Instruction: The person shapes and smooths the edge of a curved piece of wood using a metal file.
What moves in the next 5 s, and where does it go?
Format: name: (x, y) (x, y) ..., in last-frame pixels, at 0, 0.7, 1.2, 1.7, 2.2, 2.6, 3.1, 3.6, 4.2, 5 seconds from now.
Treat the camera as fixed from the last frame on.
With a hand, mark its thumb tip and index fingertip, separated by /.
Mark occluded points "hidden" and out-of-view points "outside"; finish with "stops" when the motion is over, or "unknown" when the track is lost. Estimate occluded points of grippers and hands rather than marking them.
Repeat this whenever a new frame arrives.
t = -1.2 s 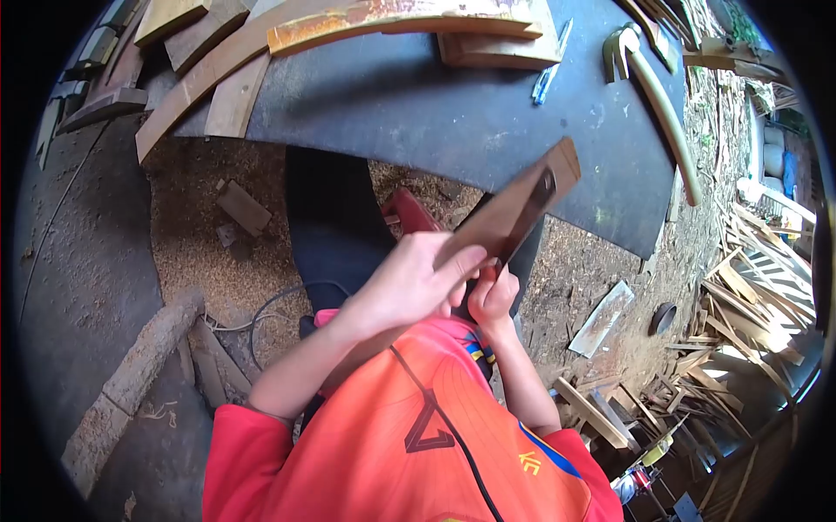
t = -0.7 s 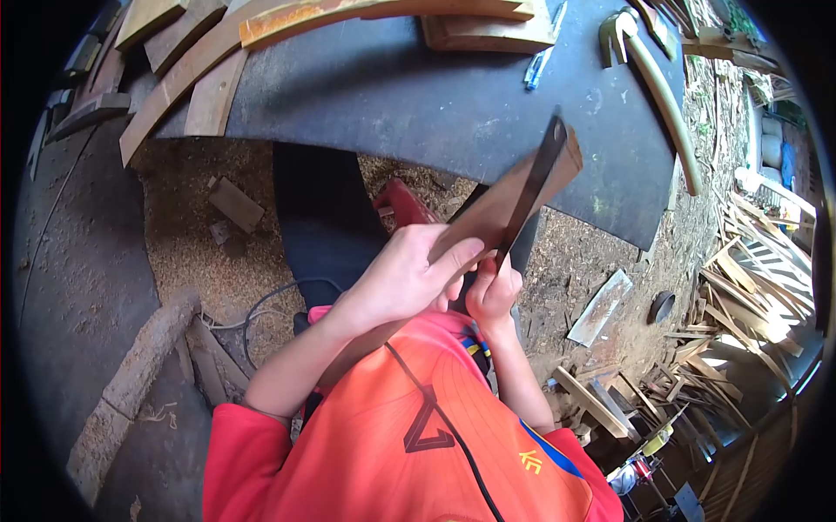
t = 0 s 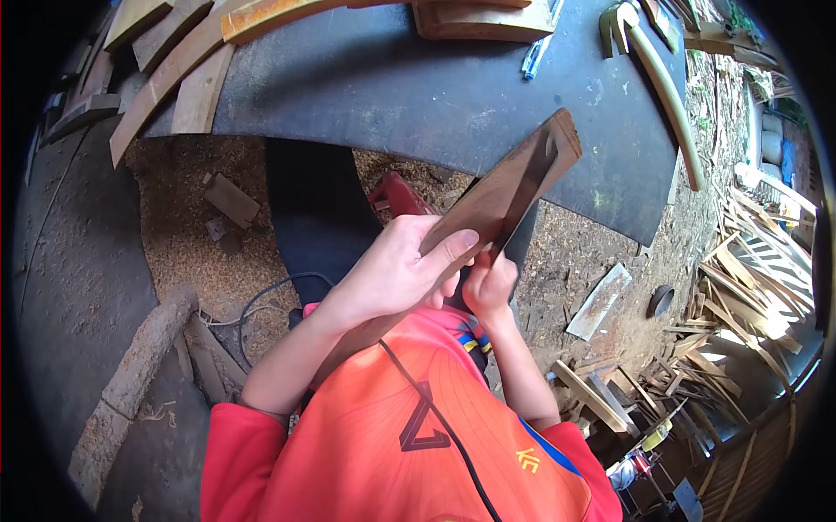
flat dark metal file blade: (524, 196) (530, 189) (534, 168) (531, 177) (525, 189) (542, 174) (526, 200) (524, 206) (539, 175) (528, 146)
right hand: (478, 248)/(475, 253) (485, 254)/(481, 260) (487, 249)/(481, 257) (488, 255)/(483, 259) (482, 257)/(477, 261) (483, 240)/(478, 245) (483, 255)/(478, 260) (478, 247)/(474, 248) (481, 239)/(477, 246) (481, 229)/(478, 231)

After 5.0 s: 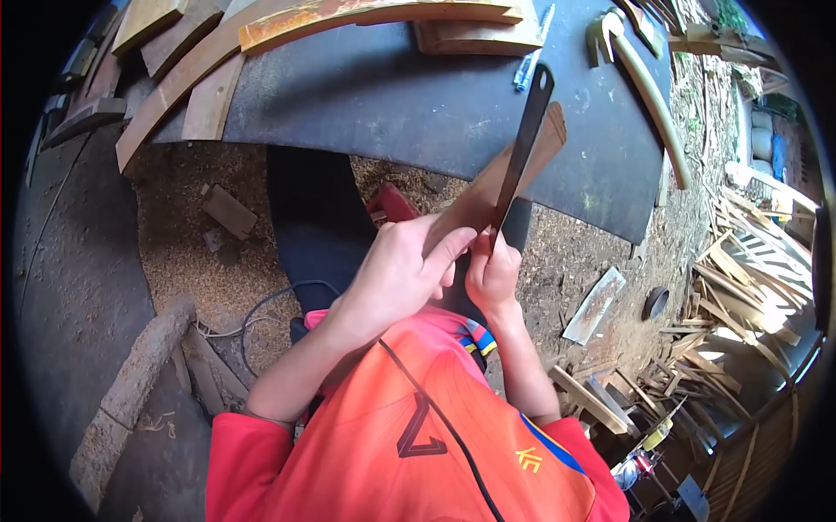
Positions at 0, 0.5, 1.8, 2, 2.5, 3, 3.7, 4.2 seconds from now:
curved brown wooden slat: (470, 210) (471, 210) (461, 198) (460, 198) (454, 193) stops
flat dark metal file blade: (520, 154) (505, 190) (491, 182) (494, 188) (494, 169) (498, 137) (492, 173) (495, 182)
left hand: (471, 231)/(459, 252) (472, 227)/(459, 250) (460, 222)/(450, 245) (461, 223)/(449, 244) (453, 218)/(443, 241) stops
right hand: (477, 233)/(475, 236) (470, 245)/(468, 249) (466, 233)/(463, 232) (464, 237)/(464, 236) (463, 233)/(463, 234) (463, 226)/(462, 221) stops

